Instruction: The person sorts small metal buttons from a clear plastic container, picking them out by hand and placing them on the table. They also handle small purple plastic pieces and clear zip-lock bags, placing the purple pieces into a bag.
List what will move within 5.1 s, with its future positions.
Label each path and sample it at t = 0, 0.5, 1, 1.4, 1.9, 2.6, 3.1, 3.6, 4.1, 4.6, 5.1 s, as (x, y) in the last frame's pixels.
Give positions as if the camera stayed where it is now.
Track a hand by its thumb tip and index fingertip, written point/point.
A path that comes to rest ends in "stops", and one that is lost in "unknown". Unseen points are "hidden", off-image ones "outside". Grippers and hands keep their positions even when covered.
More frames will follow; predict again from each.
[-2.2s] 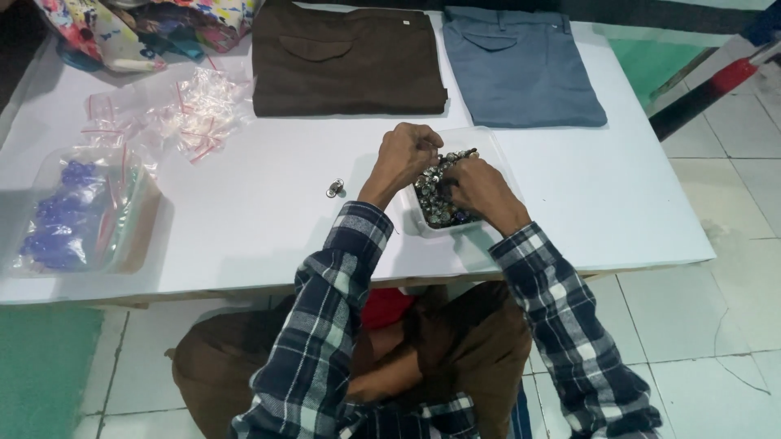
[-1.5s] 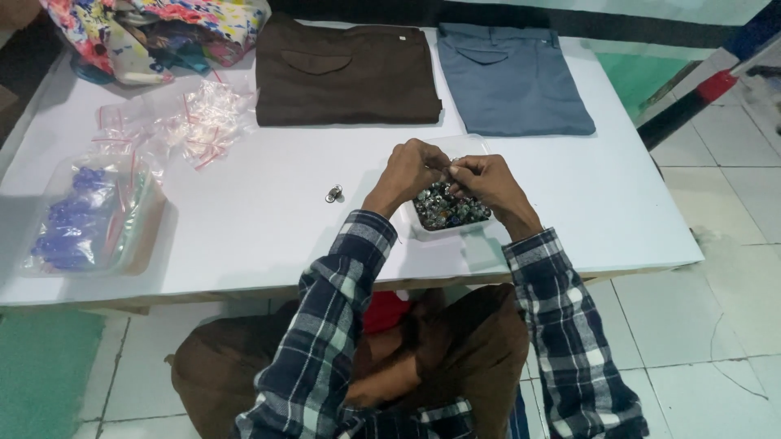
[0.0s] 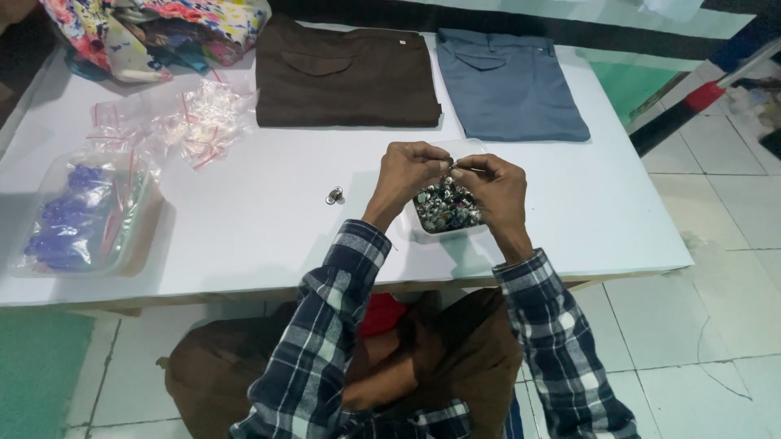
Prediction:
few dark metal buttons: (450, 163) (451, 163) (361, 211) (333, 208) (331, 207) (336, 205) hidden hidden hidden hidden hidden
left hand: (447, 165)/(448, 154) (447, 171)/(451, 155) (357, 215)/(363, 205) (328, 213)/(336, 205) (330, 216)/(330, 198) (328, 214)/(317, 190) (332, 207)/(330, 186) (327, 206)/(329, 184) (331, 207)/(330, 184) (335, 199)/(333, 179) (412, 191)/(427, 188)
right hand: (450, 174)/(458, 161) (455, 176)/(463, 145) (365, 216)/(362, 205) (340, 213)/(335, 203) (337, 216)/(338, 193) (342, 213)/(348, 184) (335, 207)/(339, 178) (338, 208)/(339, 182) (337, 205)/(342, 179) (340, 207)/(346, 173) (443, 188)/(437, 181)

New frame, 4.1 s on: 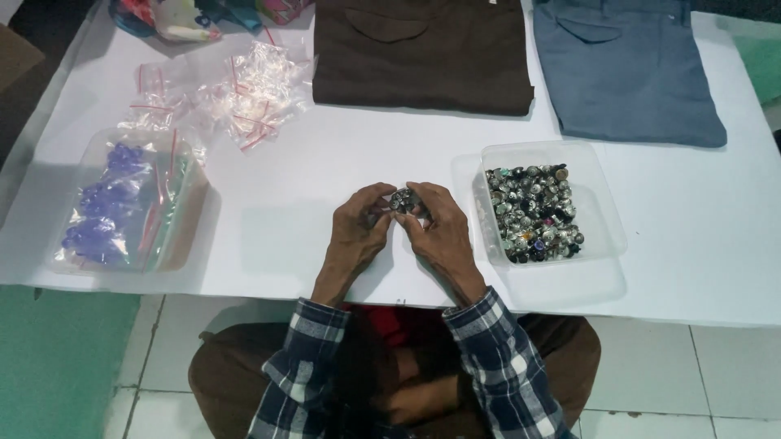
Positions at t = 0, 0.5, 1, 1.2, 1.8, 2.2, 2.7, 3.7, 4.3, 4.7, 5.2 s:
left hand: (392, 215)/(393, 188) (400, 211)/(401, 187) (494, 208)/(514, 206) (489, 199)/(506, 200) (507, 188)/(517, 194) (514, 185)/(519, 187) (536, 187)/(544, 179) (529, 159)/(529, 155) (543, 181)/(565, 162) (527, 189)/(537, 178) (494, 185)/(525, 170)
right hand: (400, 215)/(408, 184) (404, 220)/(417, 181) (536, 209)/(528, 199) (533, 209)/(521, 201) (563, 201)/(557, 190) (542, 202)/(544, 201) (555, 192)/(541, 187) (554, 182)/(547, 173) (564, 178)/(549, 176) (564, 197)/(552, 186) (555, 205)/(543, 194)

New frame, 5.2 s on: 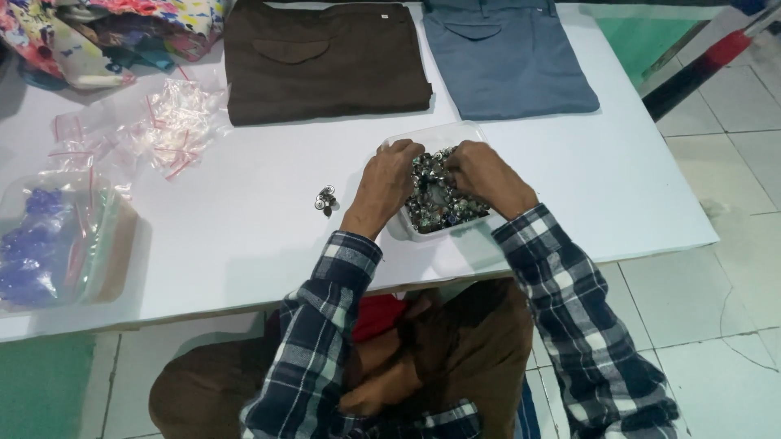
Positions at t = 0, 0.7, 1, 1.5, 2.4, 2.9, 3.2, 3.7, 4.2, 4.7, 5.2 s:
left hand: (402, 170)/(424, 153) (412, 180)/(428, 171) (411, 177)/(427, 170) (409, 177)/(426, 171) (427, 188)/(433, 176) (408, 179)/(425, 154) (406, 180)/(423, 159) (424, 187)/(433, 176) (430, 184)/(431, 179) (426, 162)/(428, 155) (415, 156)/(426, 148)
right hand: (456, 179)/(446, 171) (438, 199)/(431, 193) (432, 198)/(428, 193) (445, 209)/(438, 204) (440, 184)/(431, 184) (436, 200)/(426, 193) (433, 193)/(428, 190) (432, 180)/(432, 198) (427, 180)/(420, 195) (438, 178)/(429, 161) (419, 197)/(412, 192)

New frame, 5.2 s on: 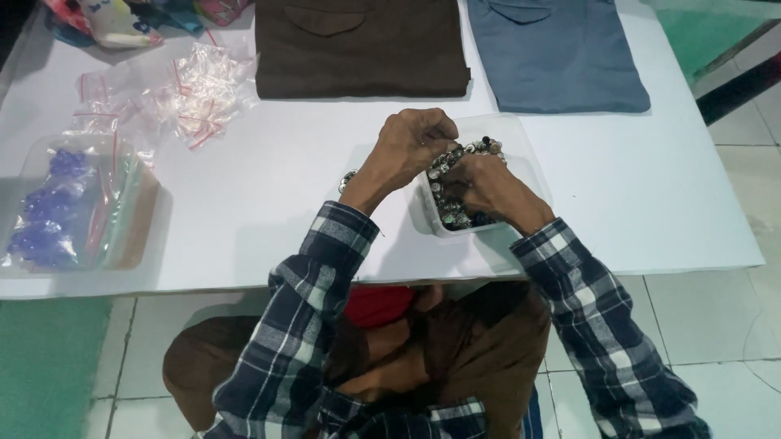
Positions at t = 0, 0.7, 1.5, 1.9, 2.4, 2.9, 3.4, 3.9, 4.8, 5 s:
left hand: (448, 145)/(460, 137) (440, 156)/(450, 147) stops
right hand: (446, 188)/(438, 183) (456, 178)/(448, 174) (465, 149)/(458, 155) (456, 191)/(440, 182) (465, 180)/(454, 171) (465, 173)/(454, 172) (450, 196)/(438, 189) (472, 188)/(460, 182) (459, 190)/(452, 183) (451, 195)/(443, 191)

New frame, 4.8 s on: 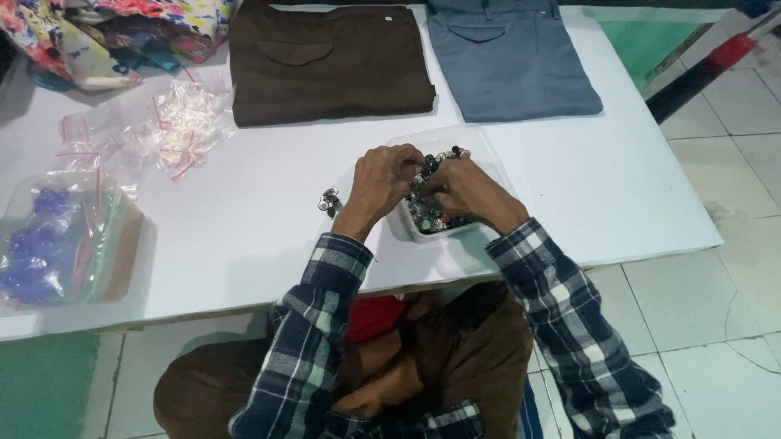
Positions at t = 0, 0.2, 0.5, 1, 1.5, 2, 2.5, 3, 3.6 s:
few silver and black buttons: hidden hidden (427, 168) (366, 160) (322, 221) (324, 217) hidden hidden hidden
left hand: (415, 168)/(424, 161) (414, 168)/(423, 161) (420, 165)/(429, 159) (360, 160)/(367, 146) (317, 225)/(316, 211) (321, 226)/(309, 194) (318, 225)/(312, 192) (316, 226)/(319, 198) (319, 224)/(321, 199)
right hand: (436, 198)/(428, 192) (428, 204)/(421, 201) (433, 178)/(429, 170) (374, 168)/(370, 159) (332, 226)/(327, 218) (327, 227)/(341, 181) (320, 229)/(323, 191) stops

